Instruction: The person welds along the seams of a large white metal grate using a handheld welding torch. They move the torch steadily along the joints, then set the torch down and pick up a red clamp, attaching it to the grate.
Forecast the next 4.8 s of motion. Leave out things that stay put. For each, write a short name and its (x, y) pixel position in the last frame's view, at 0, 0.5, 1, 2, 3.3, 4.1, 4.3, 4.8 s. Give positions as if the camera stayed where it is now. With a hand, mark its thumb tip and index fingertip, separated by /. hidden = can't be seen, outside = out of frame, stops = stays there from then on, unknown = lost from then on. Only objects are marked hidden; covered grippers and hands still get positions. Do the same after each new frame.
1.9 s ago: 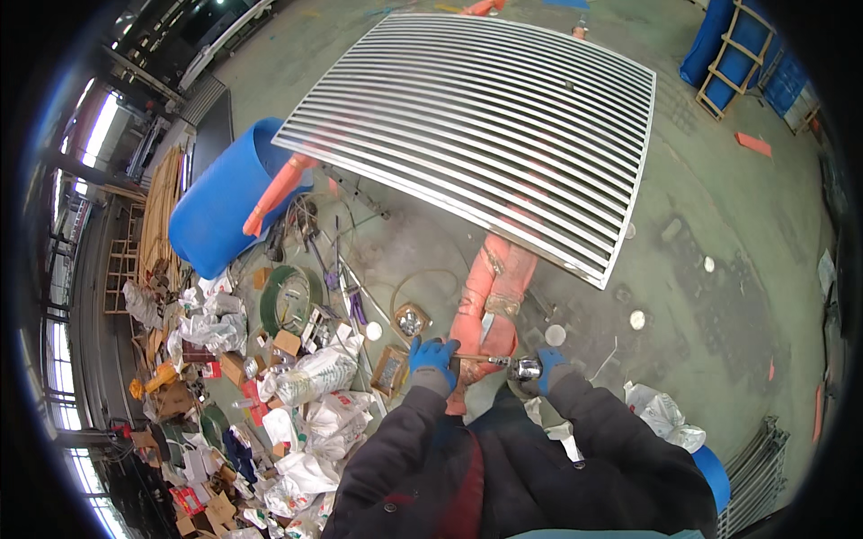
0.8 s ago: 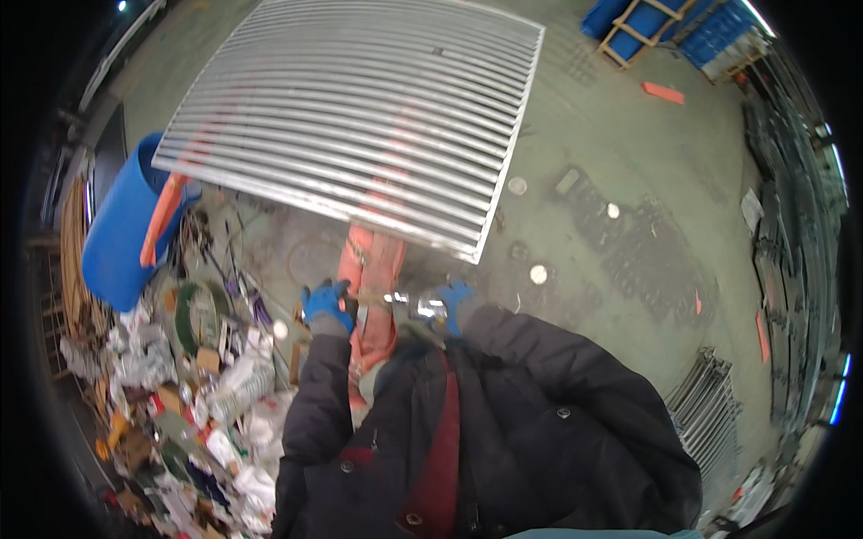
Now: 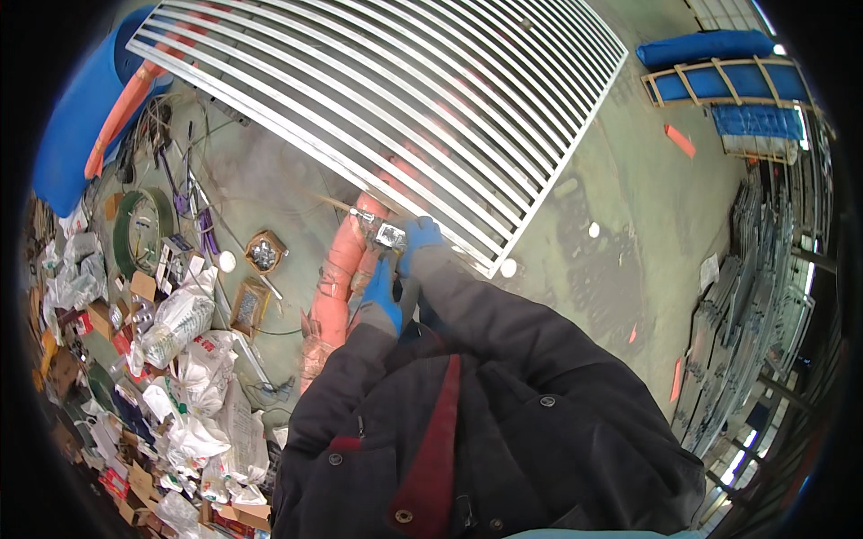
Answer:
silver pneumatic sander with air hose: (391, 237) (374, 223) (363, 218) (348, 209) (347, 207) (362, 217) (373, 219) (366, 220)
left hand: (411, 283)/(395, 256) (407, 257)/(385, 230) (394, 254)/(371, 232) (381, 238)/(357, 219) (377, 237)/(355, 219) (394, 244)/(370, 220) (404, 246)/(382, 222) (396, 242)/(378, 229)
right hand: (394, 256)/(405, 227) (381, 239)/(389, 220) (370, 233)/(377, 214) (357, 220)/(363, 201) (355, 221)/(361, 201) (370, 233)/(379, 215) (378, 233)/(387, 218) (370, 233)/(382, 218)

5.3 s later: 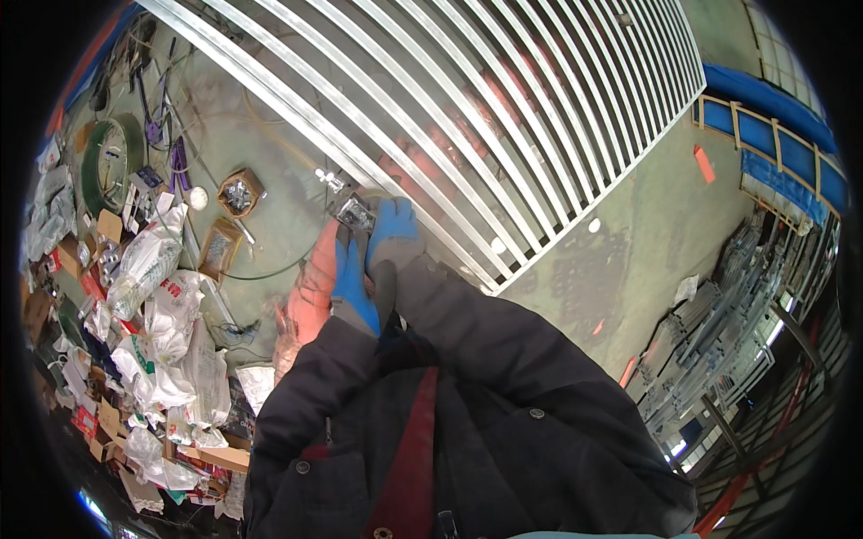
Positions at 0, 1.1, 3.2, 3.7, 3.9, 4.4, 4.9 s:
silver pneumatic sander with air hose: (356, 214) (383, 239) (403, 212) (416, 225) (418, 231) (421, 267) (411, 259)
left hand: (394, 266)/(373, 232) (415, 286)/(396, 248) (434, 261)/(401, 229) (450, 273)/(420, 239) (452, 279)/(423, 246) (446, 312)/(428, 282) (432, 307)/(412, 274)
right hand: (362, 231)/(379, 211) (385, 251)/(399, 231) (408, 223)/(418, 204) (422, 232)/(433, 215) (422, 236)/(434, 218) (420, 278)/(432, 256) (411, 273)/(425, 249)

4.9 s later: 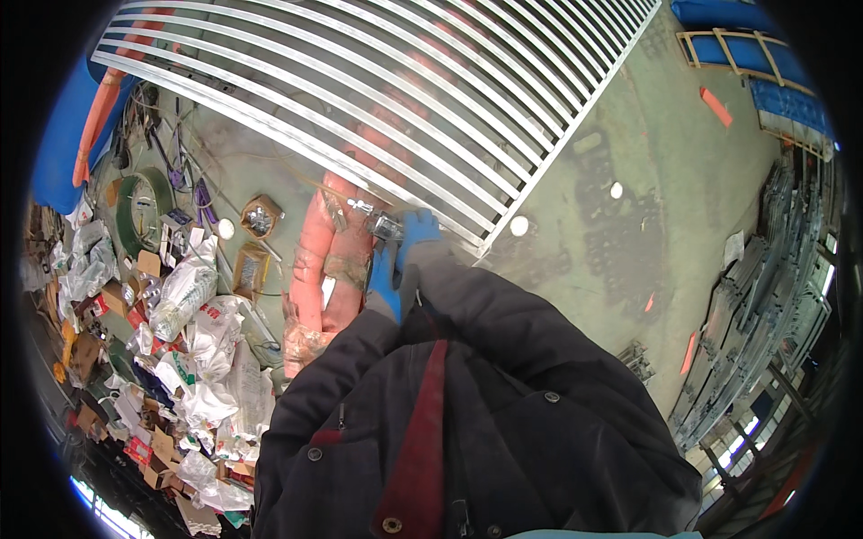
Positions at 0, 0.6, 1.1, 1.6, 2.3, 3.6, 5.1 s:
silver pneumatic sander with air hose: (387, 228) (364, 213) (352, 207) (345, 200) (359, 210) (368, 217) (394, 232)
left hand: (413, 270)/(390, 242) (392, 250)/(370, 228) (377, 238)/(359, 212) (372, 236)/(354, 212) (379, 245)/(364, 221) (389, 252)/(373, 229) (411, 269)/(395, 243)
right hand: (392, 243)/(402, 218) (371, 224)/(379, 201) (360, 224)/(372, 199) (353, 219)/(366, 194) (365, 227)/(378, 203) (371, 233)/(385, 211) (396, 247)/(405, 222)

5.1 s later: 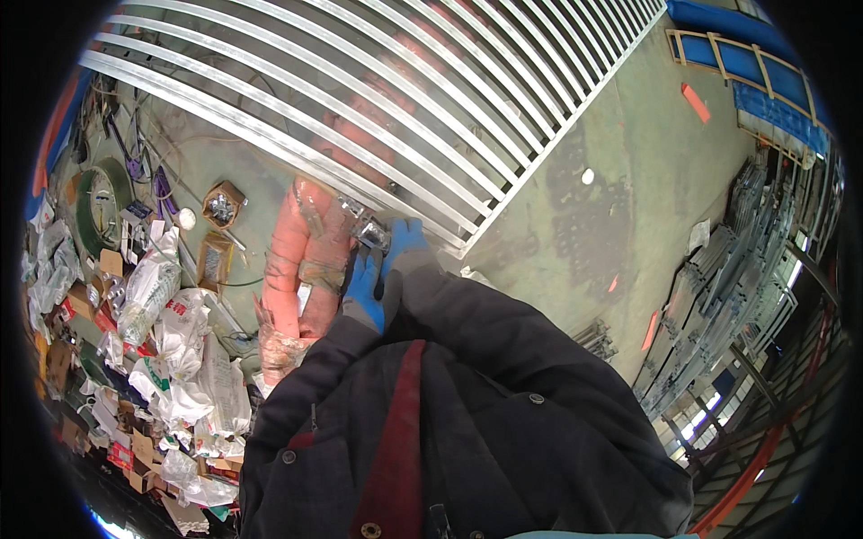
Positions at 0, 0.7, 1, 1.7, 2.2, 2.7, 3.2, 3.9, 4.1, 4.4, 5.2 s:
silver pneumatic sander with air hose: (374, 234) (369, 229) (391, 244) (350, 220) (340, 211) (346, 215) (342, 208) (351, 214) (344, 212) stops
left hand: (393, 276)/(376, 248) (393, 276)/(375, 247) (409, 288)/(394, 257) (380, 265)/(358, 236) (367, 251)/(348, 223) (370, 254)/(347, 225) (369, 251)/(342, 222) (375, 256)/(354, 228) (369, 252)/(349, 227) stops
right hand: (375, 250)/(384, 223) (376, 248)/(387, 221) (396, 257)/(404, 231) (359, 235)/(369, 208) (345, 227)/(360, 199) (349, 231)/(366, 202) (344, 225)/(363, 200) (351, 233)/(372, 207) (347, 230)/(366, 204) stops

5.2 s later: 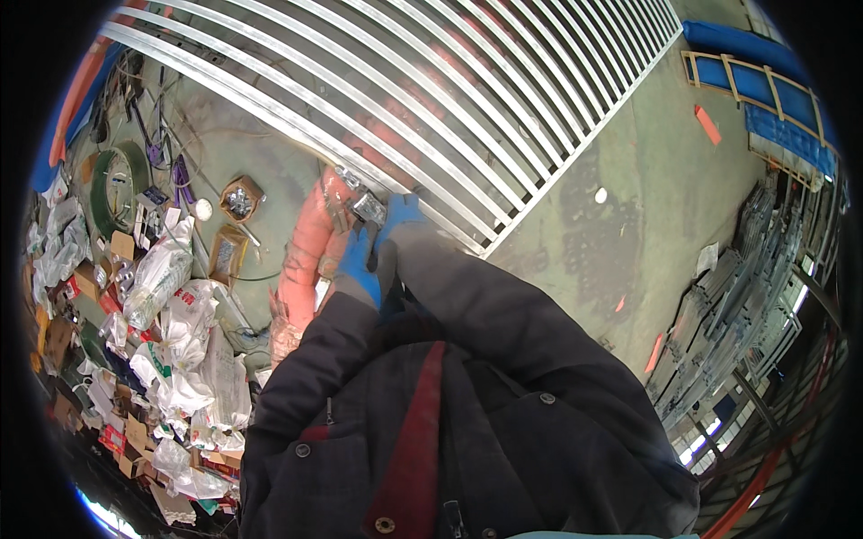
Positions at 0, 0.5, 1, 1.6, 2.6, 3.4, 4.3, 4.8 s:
silver pneumatic sander with air hose: (368, 208) (361, 206) (372, 212) (373, 214) (389, 223) (389, 225) (420, 245) (405, 240)
left hand: (391, 248)/(371, 224) (383, 244)/(366, 222) (394, 253)/(377, 229) (393, 253)/(377, 232) (407, 262)/(395, 241) (409, 263)/(399, 244) (433, 284)/(427, 260) (425, 284)/(415, 254)
right hand: (371, 233)/(389, 201) (365, 233)/(382, 201) (378, 232)/(391, 209) (378, 235)/(392, 207) (390, 242)/(403, 217) (396, 245)/(407, 220) (420, 264)/(432, 236) (412, 256)/(421, 235)

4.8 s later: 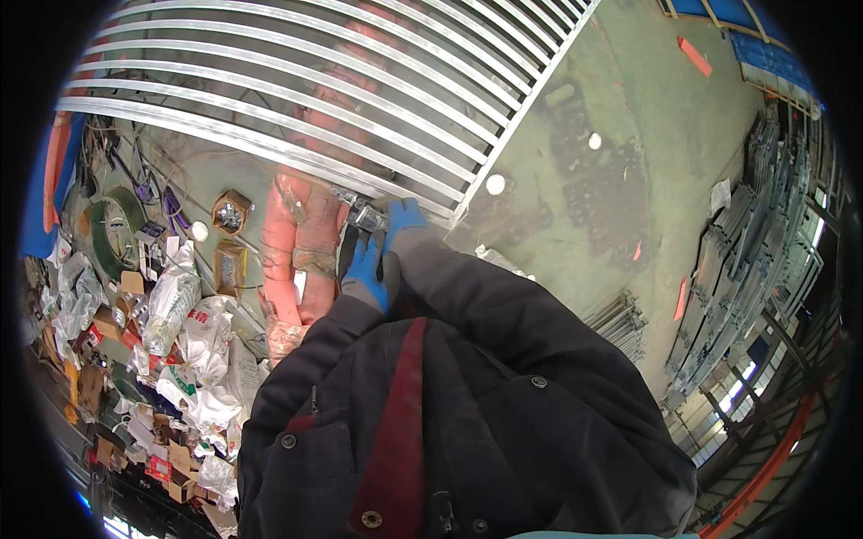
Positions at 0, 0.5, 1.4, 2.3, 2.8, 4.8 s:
silver pneumatic sander with air hose: (369, 218) (371, 215) (359, 211) (358, 215) (351, 214) (403, 249)
left hand: (394, 259)/(380, 230) (393, 256)/(377, 229) (381, 247)/(366, 224) (380, 249)/(369, 226) (371, 248)/(364, 227) (416, 284)/(410, 262)
right hand: (381, 233)/(388, 210) (379, 230)/(388, 207) (367, 224)/(377, 200) (368, 225)/(377, 204) (363, 226)/(368, 203) (409, 268)/(418, 242)

